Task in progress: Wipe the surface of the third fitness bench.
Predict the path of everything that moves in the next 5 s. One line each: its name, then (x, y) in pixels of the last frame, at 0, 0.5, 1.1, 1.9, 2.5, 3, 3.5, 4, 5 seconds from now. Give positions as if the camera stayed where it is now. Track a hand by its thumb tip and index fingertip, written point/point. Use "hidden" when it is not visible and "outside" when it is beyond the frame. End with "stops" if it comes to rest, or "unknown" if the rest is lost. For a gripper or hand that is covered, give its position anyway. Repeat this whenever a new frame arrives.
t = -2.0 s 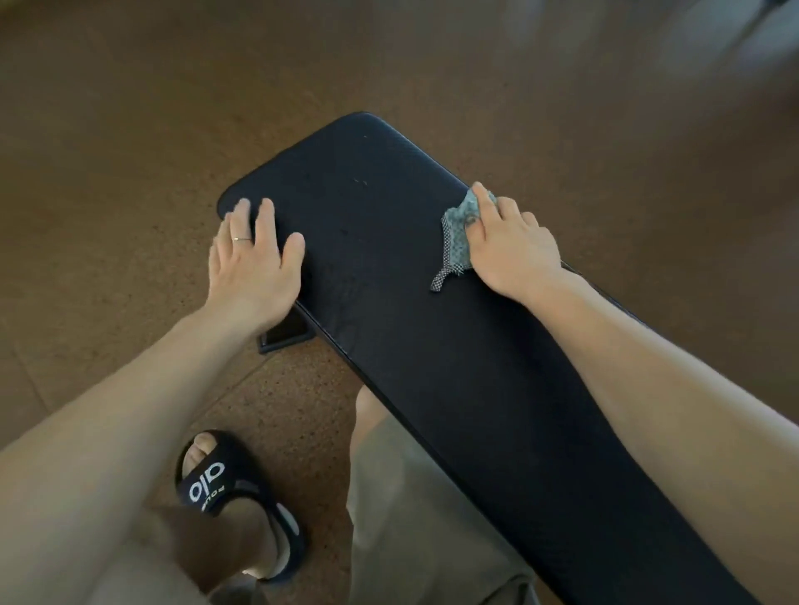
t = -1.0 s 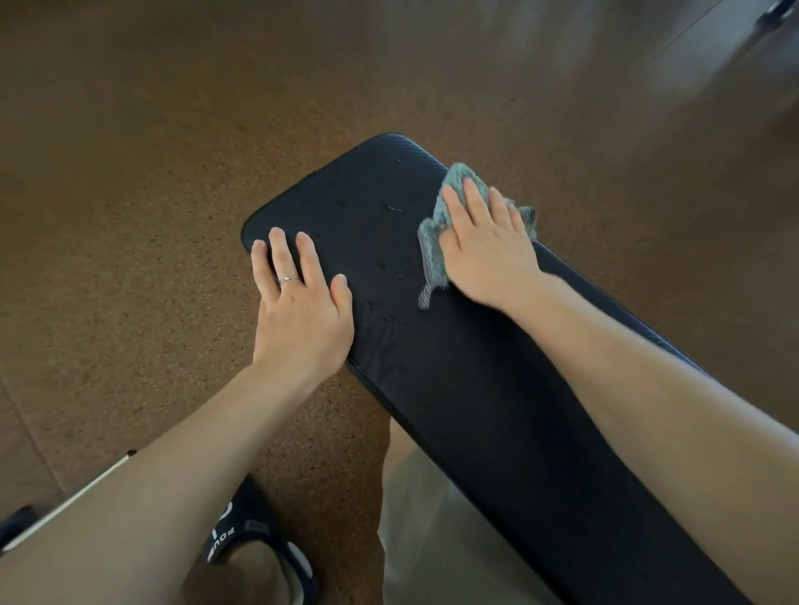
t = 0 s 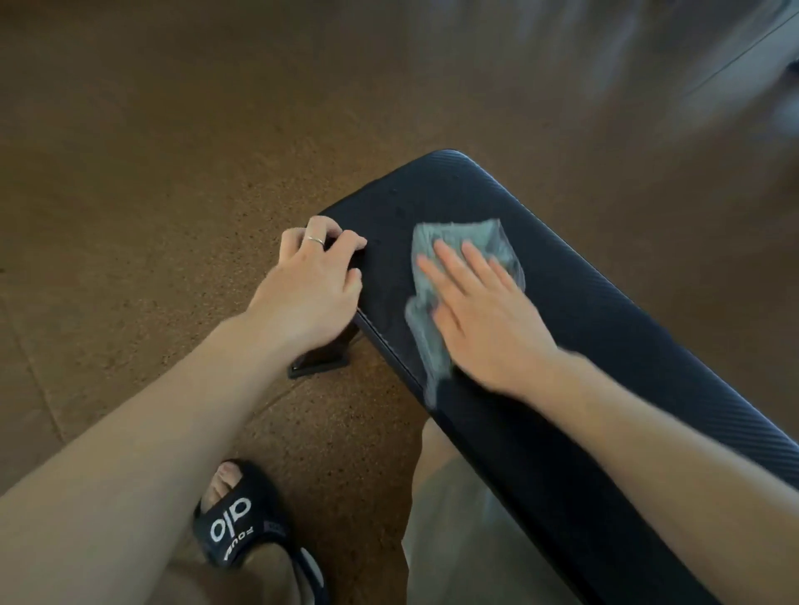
teal cleaning cloth: (456, 274) (448, 348) (413, 316) (342, 209) (360, 240) (478, 227) (429, 212) (455, 192) (510, 233)
left hand: (357, 262)/(361, 238) (320, 258)/(305, 222) (286, 252)/(314, 230) (274, 225)/(319, 245) (316, 236)/(325, 240) (325, 239)/(289, 237) (325, 238)/(281, 239) (324, 243)/(280, 238) (331, 236)/(285, 233)
right hand: (437, 296)/(428, 248) (439, 429)/(415, 350) (407, 389)/(373, 316) (302, 246)/(296, 213) (358, 274)/(331, 236) (470, 242)/(473, 199) (415, 235)/(407, 193) (462, 197)/(454, 164) (526, 224)/(532, 196)

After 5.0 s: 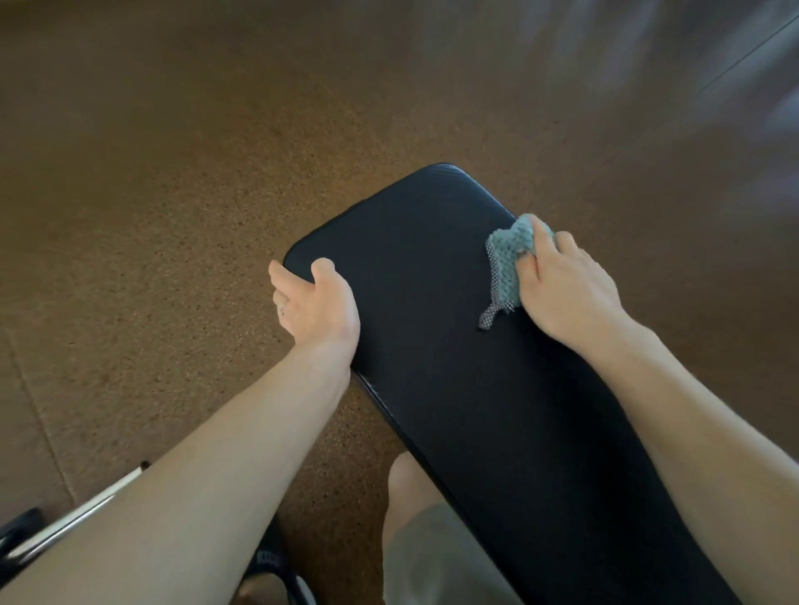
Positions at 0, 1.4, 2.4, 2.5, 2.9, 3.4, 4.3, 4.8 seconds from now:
teal cleaning cloth: (509, 257) (328, 309) (358, 329) (367, 350) (455, 295) (446, 268) (443, 379) (540, 383)
left hand: (313, 266)/(266, 260) (246, 258)/(322, 288) (255, 264)/(310, 287) (264, 266)/(311, 288) (271, 258)/(335, 278) (294, 261)/(339, 280) (294, 256)/(306, 257) (293, 253)/(306, 251)
right hand: (527, 249)/(535, 216) (355, 390)/(319, 340) (376, 416)/(338, 351) (386, 430)/(347, 365) (446, 308)/(444, 257) (444, 279)/(438, 231) (432, 431)/(427, 361) (528, 418)/(525, 355)

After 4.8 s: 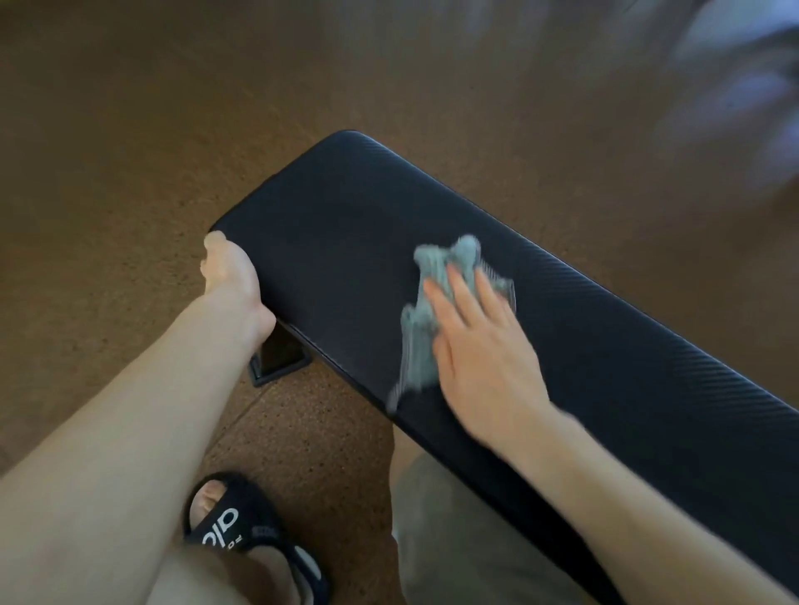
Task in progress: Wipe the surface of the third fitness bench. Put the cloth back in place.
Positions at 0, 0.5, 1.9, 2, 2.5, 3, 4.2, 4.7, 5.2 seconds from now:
teal cleaning cloth: (449, 299) (516, 293) (271, 283) (234, 255) (229, 246) (149, 264) hidden hidden hidden
left hand: (216, 232)/(234, 234) (215, 233)/(228, 238) (167, 250)/(227, 267) (159, 248)/(226, 255) (153, 243)/(222, 248) (86, 214)/(146, 218) unknown
right hand: (441, 329)/(436, 280) (507, 311)/(516, 263) (297, 343)/(262, 315) (248, 306)/(211, 272) (244, 304)/(211, 265) (131, 242)/(125, 218) unknown

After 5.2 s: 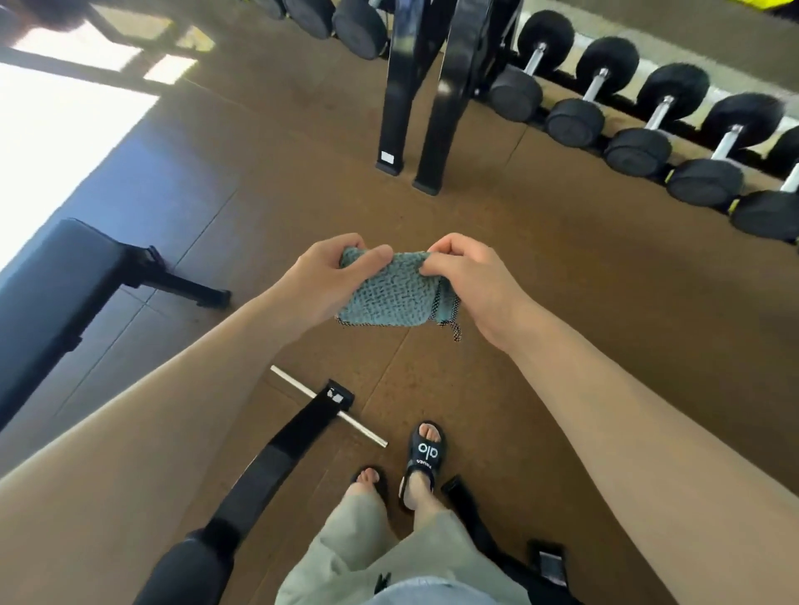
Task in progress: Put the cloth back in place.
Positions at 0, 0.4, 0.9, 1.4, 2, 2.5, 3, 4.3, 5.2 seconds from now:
teal cleaning cloth: (396, 289) (331, 249) (193, 185) outside outside outside outside outside outside
left hand: (391, 246)/(364, 275) (321, 222)/(302, 222) (169, 152)/(157, 165) outside outside outside outside outside outside
right hand: (420, 265)/(425, 269) (354, 208)/(355, 207) (215, 147)/(206, 154) outside outside outside outside outside outside

